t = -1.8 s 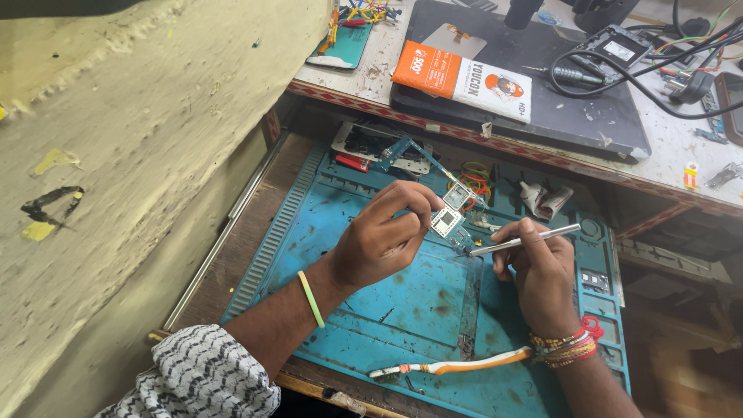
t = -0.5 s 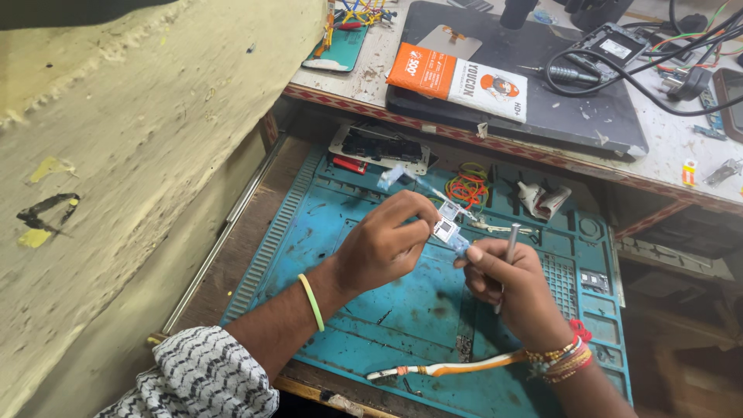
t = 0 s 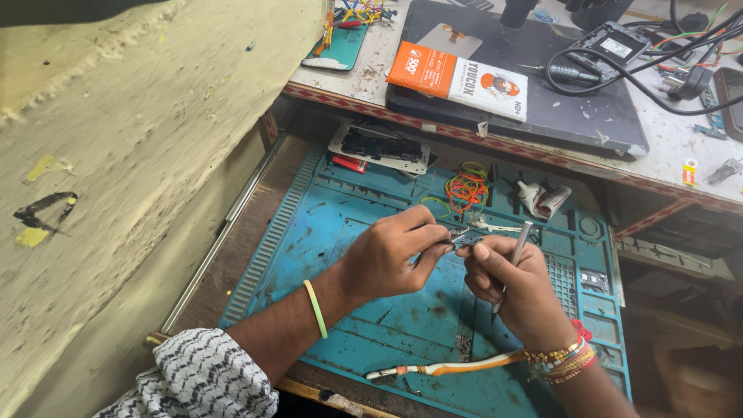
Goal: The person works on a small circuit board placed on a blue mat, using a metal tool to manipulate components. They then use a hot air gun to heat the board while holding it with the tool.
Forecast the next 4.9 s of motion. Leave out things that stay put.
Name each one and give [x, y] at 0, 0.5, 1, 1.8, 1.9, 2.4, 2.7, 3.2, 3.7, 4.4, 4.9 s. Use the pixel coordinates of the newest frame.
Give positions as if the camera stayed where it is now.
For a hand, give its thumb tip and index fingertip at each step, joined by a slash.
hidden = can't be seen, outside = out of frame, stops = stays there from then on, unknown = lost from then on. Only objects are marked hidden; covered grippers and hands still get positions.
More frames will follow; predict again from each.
small blue circuit board: [460, 238] [462, 244] [436, 249] [446, 263] [448, 263] [445, 251] [446, 249] [445, 249] [445, 248] [440, 254] [442, 254]
silver metal craft knife: [513, 262] [513, 262] [518, 255] [520, 262] [545, 257] [502, 244] [508, 247] [503, 242] [513, 236] [507, 234] [504, 234]
left hand: [445, 248]/[446, 239] [447, 253]/[448, 246] [436, 227]/[431, 234] [446, 236]/[448, 244] [445, 234]/[448, 246] [440, 224]/[438, 231] [437, 222]/[435, 230] [437, 218]/[436, 228] [438, 221]/[438, 225] stops
right hand: [481, 247]/[465, 257] [479, 254]/[468, 263] [478, 246]/[470, 228] [537, 231]/[479, 246] [616, 214]/[512, 220] [491, 243]/[479, 226] [495, 240]/[486, 227] [493, 237]/[484, 224] [506, 235]/[495, 222] [498, 230]/[487, 220] [495, 233]/[482, 221]

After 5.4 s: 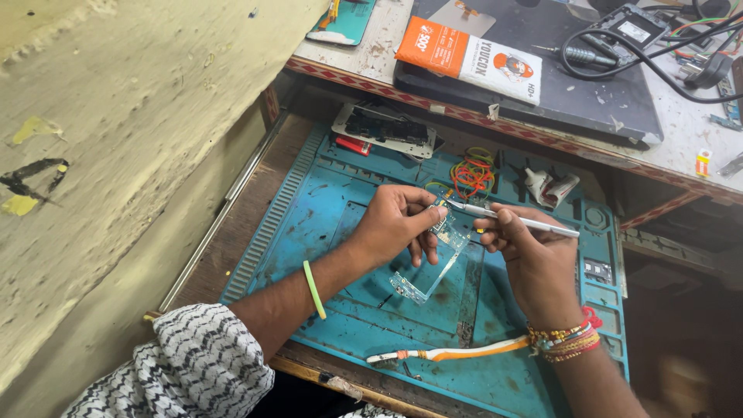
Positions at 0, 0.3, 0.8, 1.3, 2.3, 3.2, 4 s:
silver metal craft knife: [514, 219] [518, 222] [509, 223] [507, 222] [492, 232] [485, 238] [487, 245]
right hand: [507, 215]/[494, 207] [506, 215]/[496, 214] [499, 220]/[490, 209] [496, 219]/[490, 209] [481, 234]/[472, 203] [467, 234]/[461, 214] [465, 235]/[459, 214]

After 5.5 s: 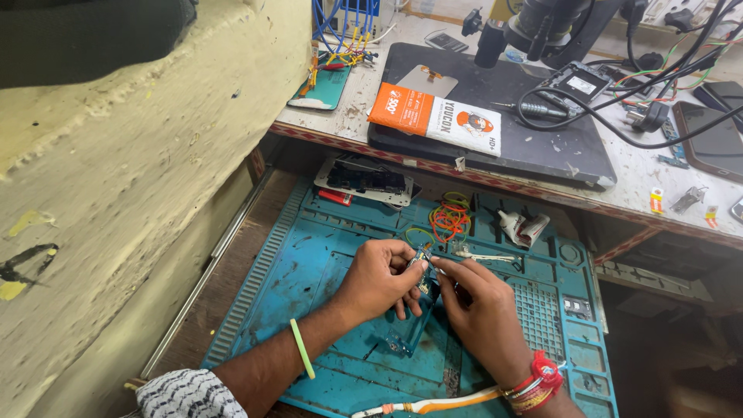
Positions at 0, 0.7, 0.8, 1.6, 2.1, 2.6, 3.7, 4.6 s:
silver metal craft knife: [460, 289] [462, 293] [470, 293] [486, 283] [481, 277] [482, 276] [507, 262] [495, 265]
left hand: [424, 264]/[422, 272] [419, 259]/[419, 272] [419, 260]/[419, 271] [430, 268]/[430, 274] [430, 272]/[427, 282] [429, 274]/[427, 281] [423, 314]/[422, 289] [429, 323]/[446, 276]
right hand: [439, 281]/[434, 259] [443, 275]/[442, 252] [447, 272]/[446, 247] [465, 270]/[455, 253] [463, 271]/[451, 255] [464, 270]/[455, 255] [486, 257]/[488, 242] [480, 266]/[482, 254]

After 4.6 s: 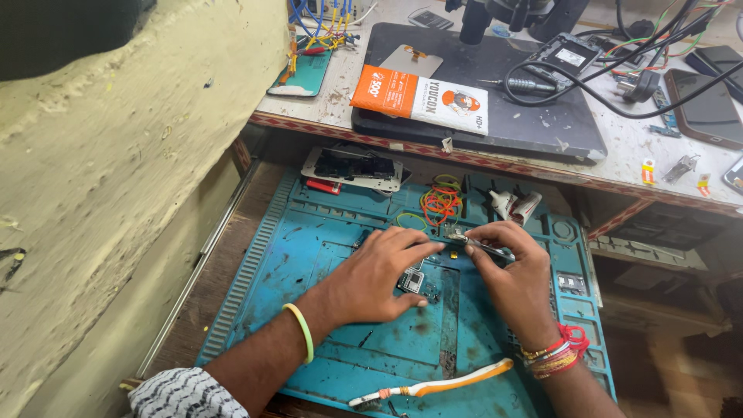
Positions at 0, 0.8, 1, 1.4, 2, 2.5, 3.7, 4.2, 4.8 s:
small blue circuit board: [412, 280] [407, 263] [407, 263] [411, 267] [405, 272] [401, 269] [399, 275] [402, 279] [405, 282]
silver metal craft knife: [485, 246] [468, 272] [466, 272] [452, 275] [447, 281] [444, 279] [462, 265] [457, 270] [454, 277]
left hand: [422, 307]/[436, 259] [416, 285]/[412, 256] [415, 284]/[411, 255] [411, 286]/[406, 261] [408, 290]/[401, 269] [405, 290]/[406, 262] [405, 292]/[402, 268] [403, 296]/[395, 277] [409, 300]/[403, 280]
right hand: [470, 248]/[471, 235] [450, 263]/[447, 263] [447, 263]/[445, 258] [441, 274]/[435, 246] [442, 286]/[432, 235] [439, 281]/[438, 250] [444, 267]/[448, 263] [432, 281]/[431, 275] [437, 289]/[438, 285]

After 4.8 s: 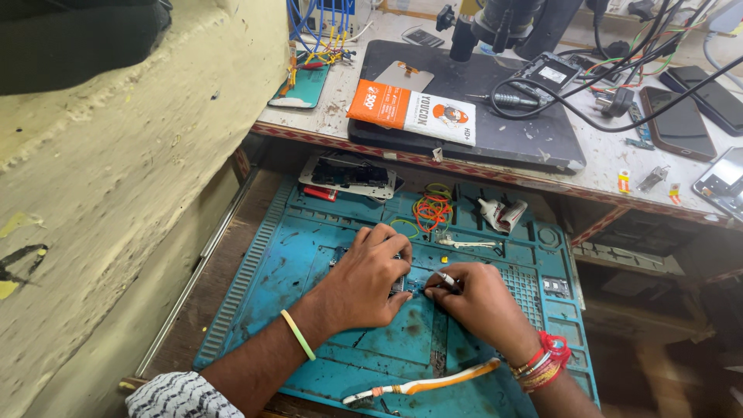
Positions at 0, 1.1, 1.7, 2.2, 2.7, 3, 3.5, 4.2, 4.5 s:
small blue circuit board: [401, 283] [405, 287] [404, 286] [399, 280] [368, 246] stops
silver metal craft knife: [447, 280] [458, 268] [457, 269] [468, 253] hidden hidden hidden hidden hidden
left hand: [404, 301]/[399, 282] [411, 290]/[407, 275] [411, 298]/[409, 284] [410, 276]/[402, 270] [382, 254]/[375, 252] [355, 279]/[343, 284] [372, 242]/[356, 253] [367, 231]/[356, 240] [342, 204]/[338, 203]
right hand: [431, 291]/[432, 287] [439, 281]/[441, 271] [437, 285]/[440, 279] [448, 268]/[448, 261] [544, 273]/[533, 243] [673, 113]/[701, 89] outside outside outside

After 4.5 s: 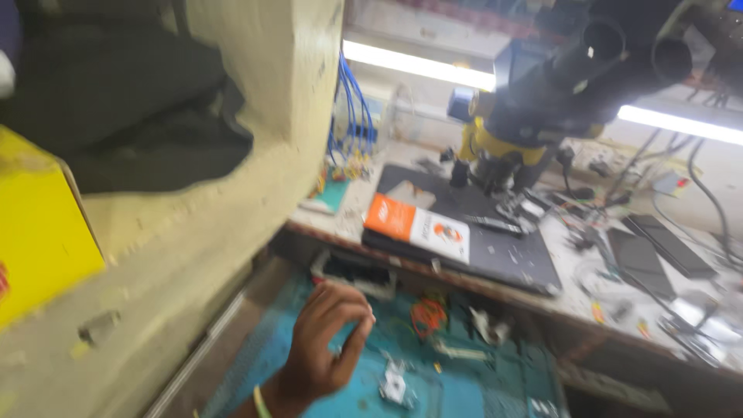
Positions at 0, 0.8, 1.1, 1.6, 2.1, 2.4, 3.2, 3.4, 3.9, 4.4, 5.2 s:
silver metal craft knife: hidden hidden hidden [499, 375] [505, 376] [496, 381] [488, 386] [487, 386] [490, 385] [486, 386] [480, 386]
black and yellow hot air gun: [731, 49] [667, 384] [468, 259] [402, 272] [398, 284] [398, 281] [399, 284] stops
left hand: [366, 319]/[363, 318] [625, 399]/[649, 316] [508, 271]/[497, 249] [410, 259]/[410, 248] [411, 272]/[407, 257] stops
right hand: [580, 164]/[586, 163] [549, 307]/[555, 295] [607, 374]/[617, 356] [498, 362]/[491, 337] [504, 354]/[469, 366] [482, 367]/[469, 372] [475, 378]/[470, 380] [473, 379]/[469, 379] [484, 375]/[473, 378] [482, 378]/[472, 379] [474, 381]/[466, 382]

